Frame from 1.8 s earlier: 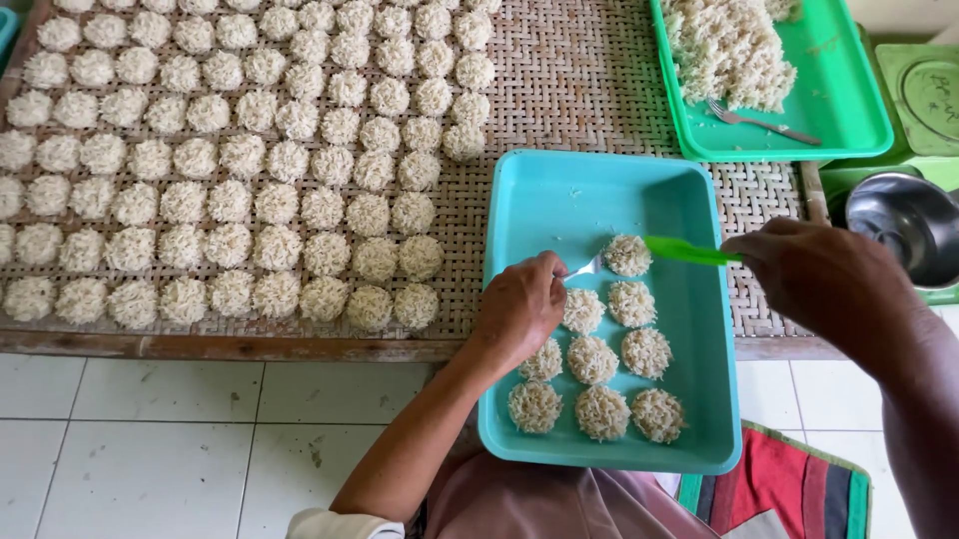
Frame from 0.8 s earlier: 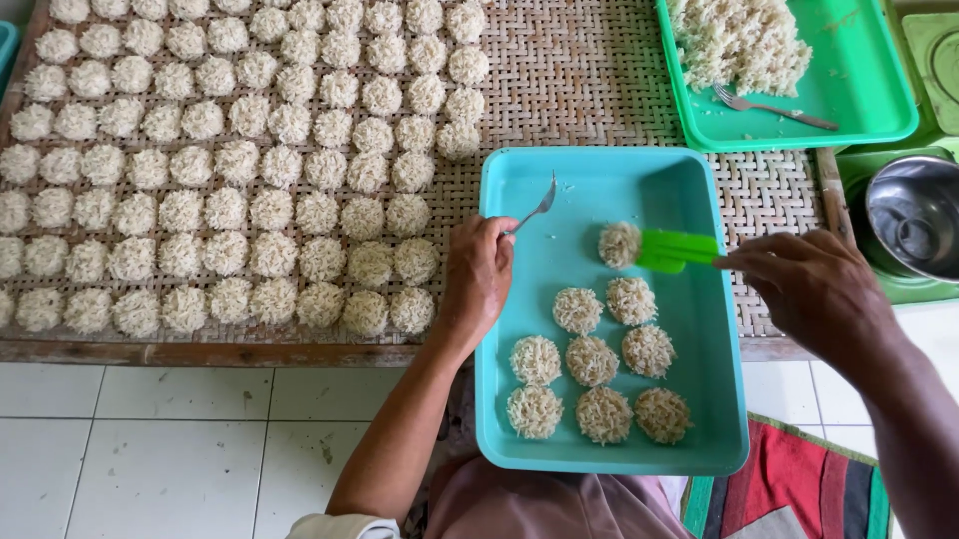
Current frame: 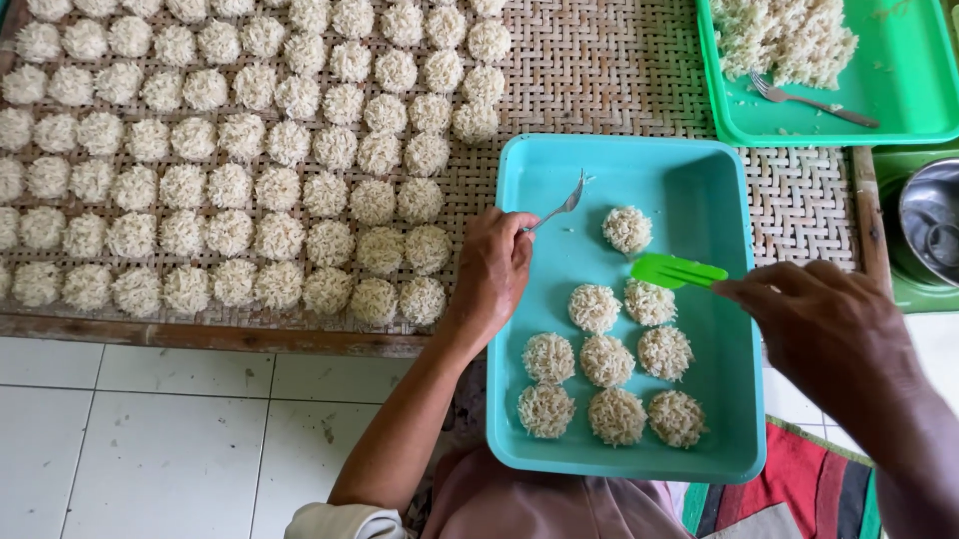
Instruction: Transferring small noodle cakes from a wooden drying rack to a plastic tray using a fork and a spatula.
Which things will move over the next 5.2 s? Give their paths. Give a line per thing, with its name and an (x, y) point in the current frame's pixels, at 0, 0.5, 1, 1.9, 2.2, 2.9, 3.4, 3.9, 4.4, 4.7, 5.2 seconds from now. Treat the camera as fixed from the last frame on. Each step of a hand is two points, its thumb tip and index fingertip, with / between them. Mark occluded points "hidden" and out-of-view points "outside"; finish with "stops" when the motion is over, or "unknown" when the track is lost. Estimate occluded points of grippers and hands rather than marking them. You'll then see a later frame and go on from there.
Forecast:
silver metal fork: (562, 208) (559, 211) (561, 221) (561, 225) (560, 224) (561, 224) (555, 222) (588, 219) (569, 215) (569, 220) (589, 223)
green plastic spatula: (695, 274) (679, 250) (689, 270) (679, 251) (683, 248) (676, 246) (654, 236) (702, 219) (662, 196) (646, 201) (673, 196)
round white noodle cake: (628, 229) (626, 215) (633, 211) (628, 211) (632, 206) (632, 205) (635, 204) (639, 209) (644, 211) (636, 211) (633, 207)
left hand: (527, 240)/(530, 227) (529, 239)/(532, 231) (528, 252)/(529, 241) (528, 251)/(532, 242) (529, 252)/(532, 242) (528, 251)/(531, 240) (527, 246)/(527, 237) (561, 243)/(560, 230) (545, 236)/(545, 226) (542, 238)/(544, 228) (562, 241)/(565, 230)
right hand: (755, 313)/(724, 287) (742, 297)/(711, 265) (754, 315)/(720, 279) (739, 283)/(718, 257) (739, 289)/(720, 261) (725, 283)/(704, 256) (703, 275)/(684, 239) (748, 253)/(729, 223) (696, 214)/(700, 215) (684, 213)/(683, 209) (717, 214)/(701, 198)

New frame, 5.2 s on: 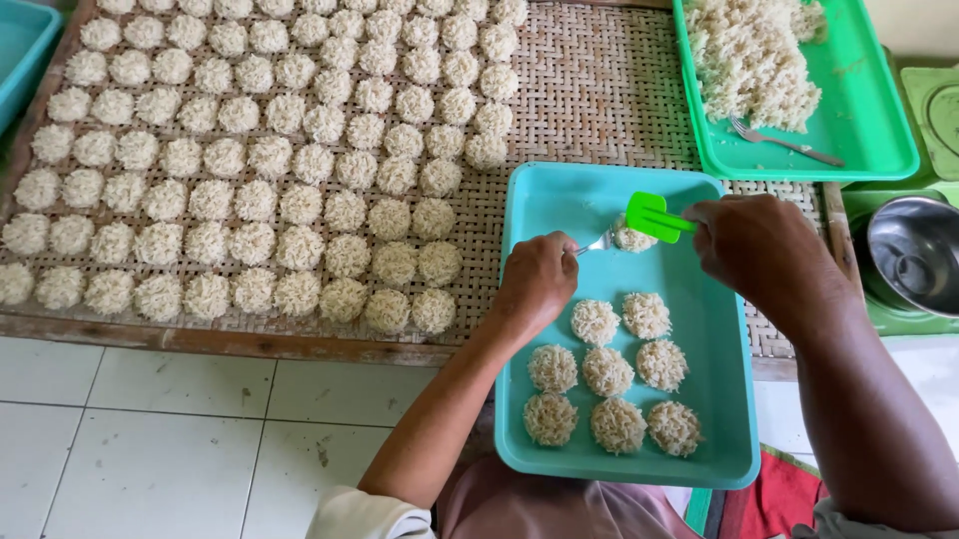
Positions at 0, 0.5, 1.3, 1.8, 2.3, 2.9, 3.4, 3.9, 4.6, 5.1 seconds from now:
silver metal fork: (593, 246) (599, 246) (591, 237) (572, 224) (552, 226) (595, 240) (594, 241) (597, 240) (591, 241) (595, 229)
green plastic spatula: (671, 222) (720, 234) (704, 236) (686, 214) (657, 232) (721, 228) (716, 231) (699, 221) (714, 243) (737, 239)
left hand: (569, 262)/(571, 252) (574, 262)/(575, 251) (575, 252)/(575, 242) (549, 240)/(551, 234) (531, 243)/(532, 235) (568, 255)/(570, 246) (572, 257)/(574, 247) (571, 257)/(573, 247) (574, 256)/(574, 245) (573, 248)/(574, 240)
right hand: (711, 237)/(696, 223) (765, 242)/(742, 238) (747, 256)/(730, 237) (730, 239)/(703, 221) (707, 243)/(681, 241) (786, 243)/(744, 231) (787, 255)/(752, 240) (767, 251)/(734, 234) (781, 273)/(745, 257) (791, 269)/(766, 256)

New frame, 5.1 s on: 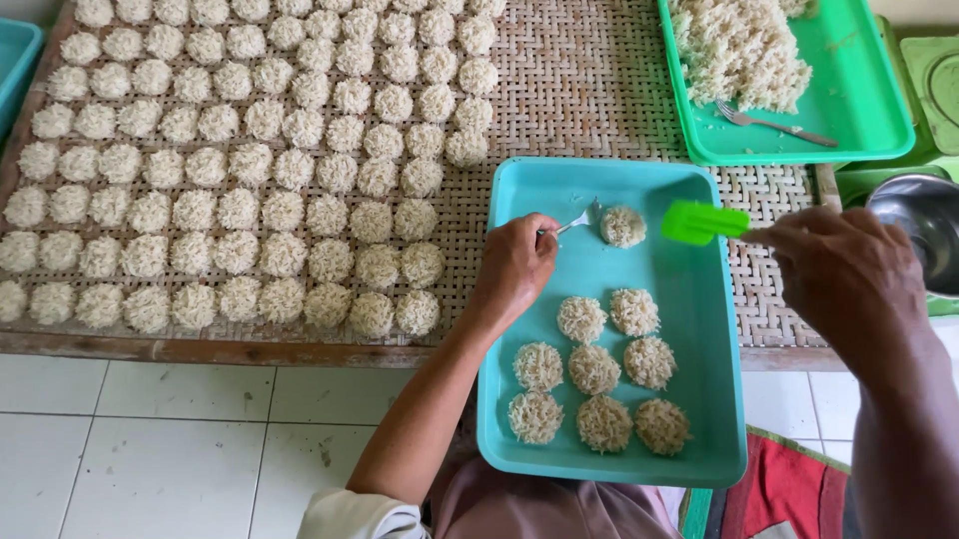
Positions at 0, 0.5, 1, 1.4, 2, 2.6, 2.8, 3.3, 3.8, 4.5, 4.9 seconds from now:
silver metal fork: (575, 222) (573, 232) (538, 221) (398, 222) (386, 226) (408, 228) (412, 223) (416, 221) (411, 223) (417, 279) (463, 272)
green plastic spatula: (719, 225) (675, 258) (654, 239) (497, 198) (465, 167) (466, 183) (465, 187) (460, 187) (468, 189) (454, 178) (736, 164)
turquoise plastic tray: (610, 319) (610, 319) (610, 319) (610, 319) (610, 319) (610, 319) (610, 319) (610, 319) (610, 319) (610, 319) (604, 338)
round white noodle cake: (622, 226) (614, 228) (585, 208) (438, 194) (448, 211) stops
left hand: (553, 242)/(555, 233) (547, 253)/(550, 235) (517, 253)/(518, 232) (386, 254)/(386, 232) (375, 260)/(374, 240) (393, 258)/(393, 239) (398, 256)/(397, 236) (405, 255)/(402, 234) (394, 255)/(393, 235) (403, 321)/(403, 299) (448, 327)/(452, 304)
right hand: (774, 253)/(749, 241) (715, 305)/(700, 277) (707, 286)/(682, 254) (547, 220)/(517, 205) (512, 161)/(484, 154) (504, 170)/(484, 166) (499, 177)/(485, 172) (496, 180)/(478, 174) (503, 181)/(489, 176) (483, 159)/(473, 163) (762, 219)/(779, 232)

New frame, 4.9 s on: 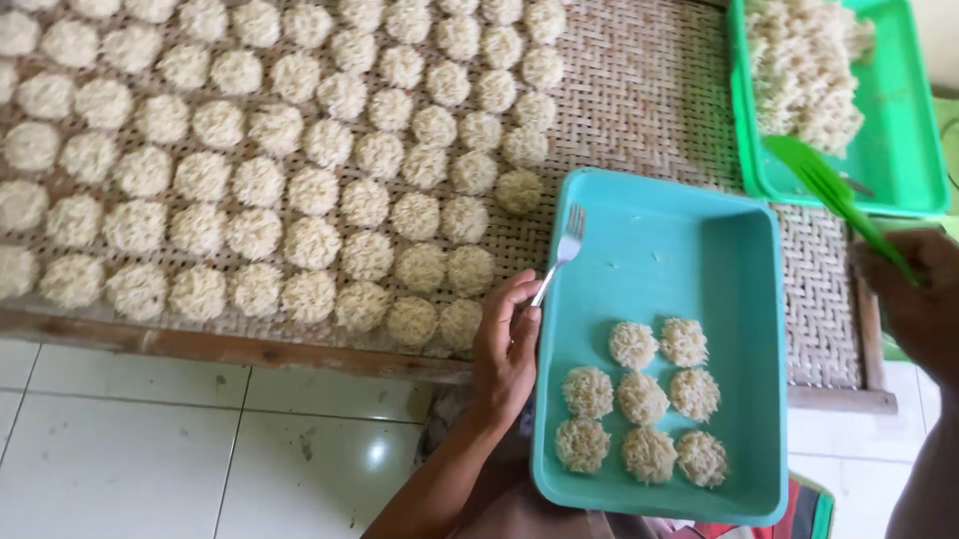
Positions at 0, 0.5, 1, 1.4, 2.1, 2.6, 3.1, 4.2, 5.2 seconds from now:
silver metal fork: (560, 258) (628, 245) (641, 271) (737, 243) (668, 274) (647, 255) (650, 266) (639, 276) (634, 276)
green plastic spatula: (839, 202) (804, 292) (781, 344) (954, 435) (842, 400) (761, 327) (771, 374) (771, 359) (756, 350)
turquoise plastic tray: (664, 344) (683, 328) (668, 367) (777, 361) (749, 341) (735, 341) stops
round white noodle cake: (632, 344) (632, 344) (632, 344) (632, 344) (632, 344) (632, 344) (632, 344) (721, 320) (719, 317)
left hand: (537, 312)/(538, 287) (598, 302)/(606, 278) (610, 311)/(616, 290) (688, 281)/(686, 261) (629, 301)/(633, 283) (615, 286)/(614, 273) (614, 298)/(620, 279) (602, 305)/(609, 285) (600, 304)/(605, 284)
right hand: (854, 260)/(864, 275) (814, 356)/(811, 337) (794, 407)/(780, 385) (858, 463)/(870, 453) (881, 461)/(884, 420) (822, 380)/(799, 338) (837, 424)/(811, 386) (847, 418)/(812, 371) (836, 405)/(793, 361)

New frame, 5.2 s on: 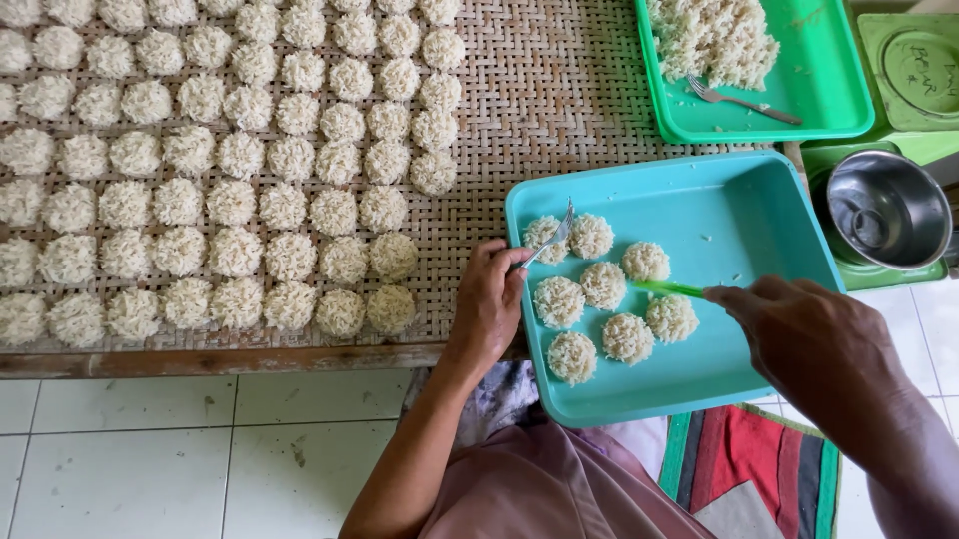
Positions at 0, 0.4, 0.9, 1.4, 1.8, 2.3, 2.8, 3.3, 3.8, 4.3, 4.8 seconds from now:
silver metal fork: (551, 240) (554, 242) (550, 237) (551, 241) (555, 240) (566, 233) (625, 228) (630, 227) (623, 220) (629, 224) (616, 213)
green plastic spatula: (682, 289) (715, 276) (699, 289) (695, 203) (714, 198) (725, 208) (703, 205) (730, 214) (769, 223) (753, 217) (770, 240)
round white noodle cake: (646, 264) (665, 214) (662, 212) (664, 209) (665, 210) (677, 214) (669, 212) (669, 213) (669, 213) (675, 217) (677, 219)
left hand: (524, 273)/(526, 252) (523, 275)/(527, 257) (517, 274)/(521, 254) (515, 277)/(520, 256) (518, 279)/(523, 257) (531, 269)/(536, 250) (591, 254)/(594, 235) (605, 249)/(608, 235) (596, 241)/(600, 226) (607, 243)/(608, 227) (592, 238)/(595, 220)
right hand: (765, 328)/(717, 292) (776, 323)/(751, 289) (754, 317)/(732, 289) (746, 232)/(729, 209) (765, 225)/(741, 199) (787, 231)/(758, 209) (772, 243)/(741, 212) (783, 255)/(759, 225) (821, 260)/(801, 227) (808, 240)/(790, 214) (824, 269)/(806, 246)

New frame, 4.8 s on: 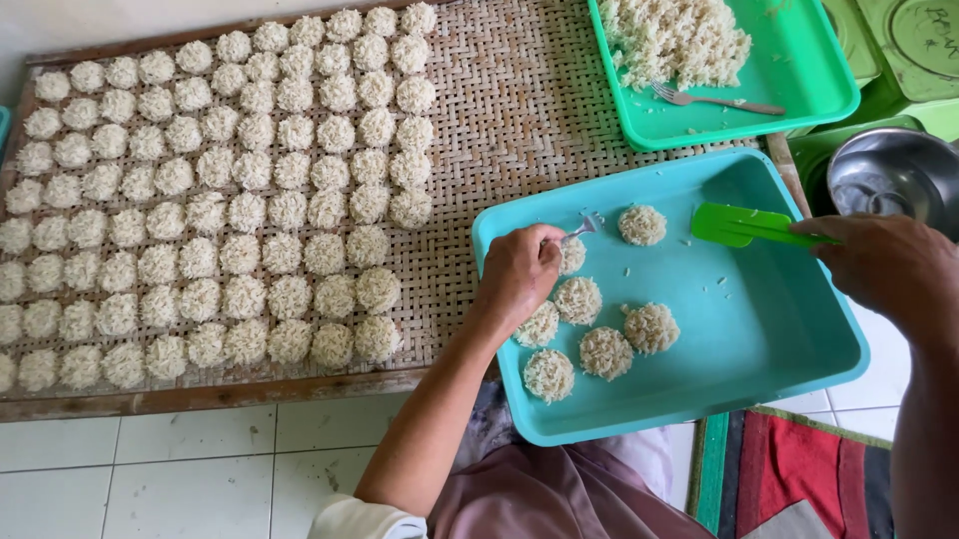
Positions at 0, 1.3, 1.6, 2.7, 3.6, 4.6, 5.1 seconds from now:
silver metal fork: (580, 229) (372, 284) (369, 283) (371, 286) (368, 285) (355, 286) (361, 267)
green plastic spatula: (761, 229) (458, 230) (461, 227) (461, 246) (409, 244) (415, 248) (476, 208)
round white noodle cake: (641, 226) (398, 256) (400, 258) (392, 262) (386, 272) (375, 267) (391, 258)
left hand: (559, 257)/(562, 238) (368, 317)/(362, 295) (366, 314)/(361, 292) (366, 311)/(361, 293) (353, 311)/(364, 299) (340, 311)/(358, 300) (338, 313)/(353, 287)
right hand: (823, 253)/(802, 230) (493, 228)/(466, 215) (498, 216)/(476, 208) (494, 235)/(488, 227) (454, 238)/(435, 235) (454, 243)/(445, 239) (533, 216)/(504, 196)

